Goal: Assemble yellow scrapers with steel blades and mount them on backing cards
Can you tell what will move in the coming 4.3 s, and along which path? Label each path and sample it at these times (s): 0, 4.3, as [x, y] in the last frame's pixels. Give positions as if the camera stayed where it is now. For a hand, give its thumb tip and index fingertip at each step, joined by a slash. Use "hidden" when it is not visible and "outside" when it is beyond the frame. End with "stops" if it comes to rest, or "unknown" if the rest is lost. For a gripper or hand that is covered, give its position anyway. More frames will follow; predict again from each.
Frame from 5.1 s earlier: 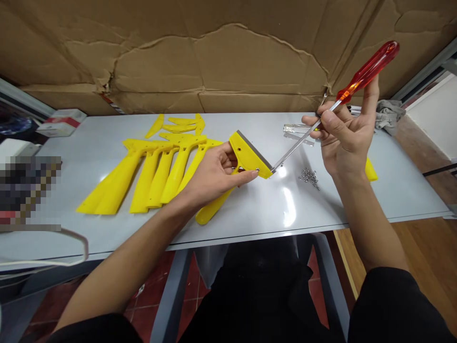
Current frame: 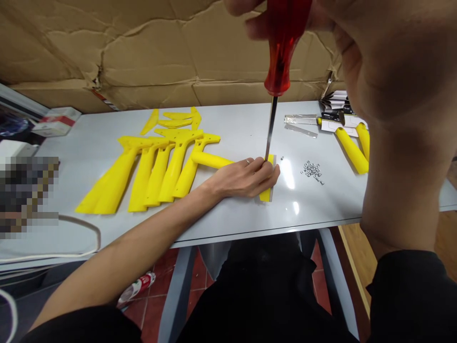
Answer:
yellow scraper with steel blade: [234, 170] [221, 160]
red-handled screwdriver: [277, 81] [370, 82]
left hand: [267, 170]/[277, 167] [254, 160]/[252, 167]

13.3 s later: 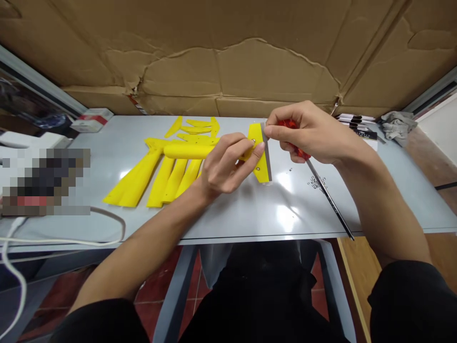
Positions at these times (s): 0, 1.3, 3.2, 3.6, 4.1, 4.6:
yellow scraper with steel blade: [218, 152] [267, 162] [244, 173] [243, 172] stops
red-handled screwdriver: [313, 170] [319, 154] hidden [322, 112] [326, 108] [330, 105]
right hand: [258, 135]/[274, 142] [267, 136]/[282, 146] unknown

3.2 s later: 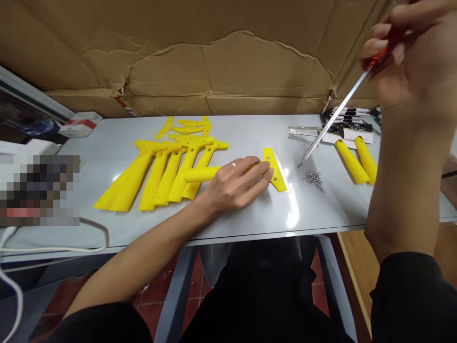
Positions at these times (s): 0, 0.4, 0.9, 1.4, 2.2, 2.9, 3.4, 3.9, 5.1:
red-handled screwdriver: hidden [314, 105] [318, 100] [321, 97] [324, 96] [327, 93] [349, 82] hidden hidden
left hand: [266, 176]/[270, 177] [263, 170]/[268, 173] [261, 167]/[268, 169] [261, 168]/[268, 169] [260, 166]/[268, 168] [261, 168]/[269, 173] [263, 170]/[269, 177] [260, 171]/[271, 170] [260, 167]/[270, 165]

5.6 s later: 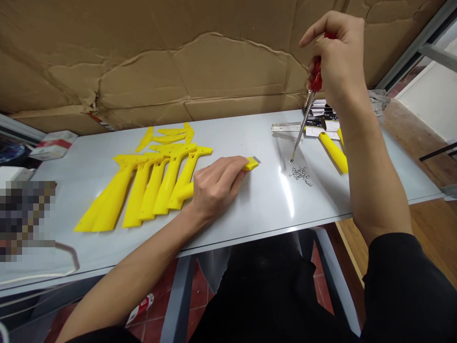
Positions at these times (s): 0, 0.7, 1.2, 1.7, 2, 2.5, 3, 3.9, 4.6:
yellow scraper with steel blade: [220, 179] [235, 193] [233, 195] [233, 194] [232, 193] [239, 175] [225, 176] stops
red-handled screwdriver: [312, 95] [297, 92] [294, 91] [294, 90] [295, 88] [321, 70] [305, 87] [296, 88] [300, 84]
small steel screw: [291, 161] [256, 172] [250, 165] [250, 167] [251, 165] hidden hidden hidden hidden
left hand: [244, 170]/[250, 164] [260, 177]/[250, 168] [260, 178]/[249, 168] [260, 177]/[248, 169] [260, 174]/[245, 169] [248, 170]/[242, 168] [253, 177]/[253, 176] [252, 179]/[254, 179] [251, 174]/[253, 178]
right hand: [310, 55]/[303, 44] [307, 47]/[299, 18] [306, 49]/[298, 23] [308, 46]/[299, 19] [311, 43]/[301, 13] [350, 0]/outside [317, 23]/outside [309, 29]/outside [313, 17]/outside

